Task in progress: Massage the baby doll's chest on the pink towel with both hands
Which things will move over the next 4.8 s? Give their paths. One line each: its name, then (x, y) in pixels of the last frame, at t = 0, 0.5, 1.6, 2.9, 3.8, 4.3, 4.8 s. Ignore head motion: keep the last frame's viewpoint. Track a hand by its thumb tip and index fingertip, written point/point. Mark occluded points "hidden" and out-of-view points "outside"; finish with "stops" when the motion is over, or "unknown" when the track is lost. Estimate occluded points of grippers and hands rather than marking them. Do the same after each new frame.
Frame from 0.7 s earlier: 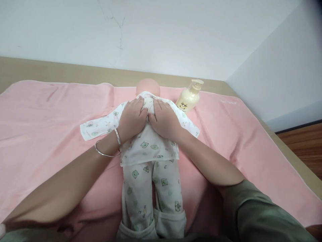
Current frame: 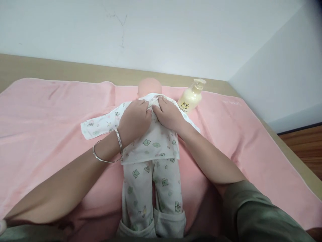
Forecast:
left hand: (149, 109)/(150, 116) (146, 105)/(144, 106) (149, 109)/(151, 111) (144, 103)/(143, 109) (145, 104)/(145, 108) (146, 107)/(149, 104) (145, 105)/(145, 110)
right hand: (154, 104)/(158, 98) (153, 108)/(151, 105) (152, 106)/(155, 96) (150, 112)/(150, 107) (151, 109)/(150, 103) (152, 106)/(154, 97) (151, 114)/(149, 104)

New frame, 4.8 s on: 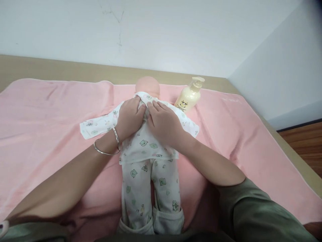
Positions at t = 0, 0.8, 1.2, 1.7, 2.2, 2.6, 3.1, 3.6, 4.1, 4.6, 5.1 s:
left hand: (143, 104)/(143, 109) (142, 103)/(145, 109) (142, 107)/(145, 103) (142, 104)/(142, 110) (147, 110)/(148, 115) (144, 105)/(145, 111) (142, 106)/(145, 104) unknown
right hand: (149, 113)/(147, 103) (147, 116)/(147, 104) (151, 104)/(153, 95) (150, 112)/(150, 108) (152, 104)/(152, 100) (148, 113)/(150, 102) (150, 105)/(153, 96) (151, 105)/(153, 96) (152, 106)/(151, 95) (150, 110)/(144, 94) (148, 112)/(143, 101)

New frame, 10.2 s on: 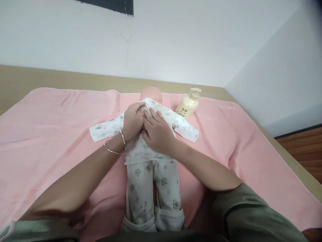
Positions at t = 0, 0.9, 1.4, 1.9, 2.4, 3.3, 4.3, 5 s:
left hand: (139, 110)/(146, 105) (146, 110)/(145, 115) (146, 112)/(146, 119) (146, 111)/(146, 106) (147, 111)/(147, 106) (145, 109)/(144, 117) (150, 117)/(150, 118) (146, 113)/(146, 107)
right hand: (144, 129)/(141, 115) (150, 123)/(151, 114) (154, 114)/(156, 112) (153, 111)/(158, 103) (153, 112)/(157, 104) (147, 125)/(152, 111) (158, 110)/(158, 107) (156, 111)/(156, 105)

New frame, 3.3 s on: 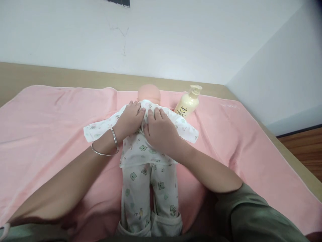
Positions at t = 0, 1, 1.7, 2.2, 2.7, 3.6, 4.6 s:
left hand: (142, 108)/(141, 116) (147, 117)/(148, 117) (144, 112)/(143, 105) (144, 112)/(144, 105) (148, 117)/(152, 114) (143, 111)/(144, 116) (148, 118)/(151, 118)
right hand: (144, 125)/(149, 110) (156, 109)/(156, 106) (153, 110)/(155, 103) (154, 111)/(156, 103) (153, 111)/(155, 105) (152, 118)/(152, 119) (154, 110)/(156, 104)

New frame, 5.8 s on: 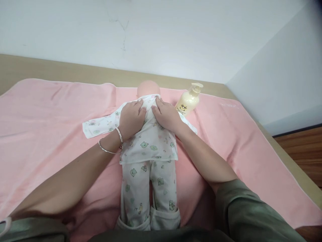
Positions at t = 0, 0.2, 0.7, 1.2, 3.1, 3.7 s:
left hand: (144, 107)/(144, 103) (143, 107)/(145, 111) (143, 111)/(142, 115) (141, 109)/(145, 106) (182, 59)/(197, 70) (175, 70)/(186, 78)
right hand: (154, 105)/(156, 97) (151, 108)/(151, 103) (153, 110)/(149, 108) (152, 112)/(148, 96) (187, 76)/(189, 64) (185, 75)/(180, 90)

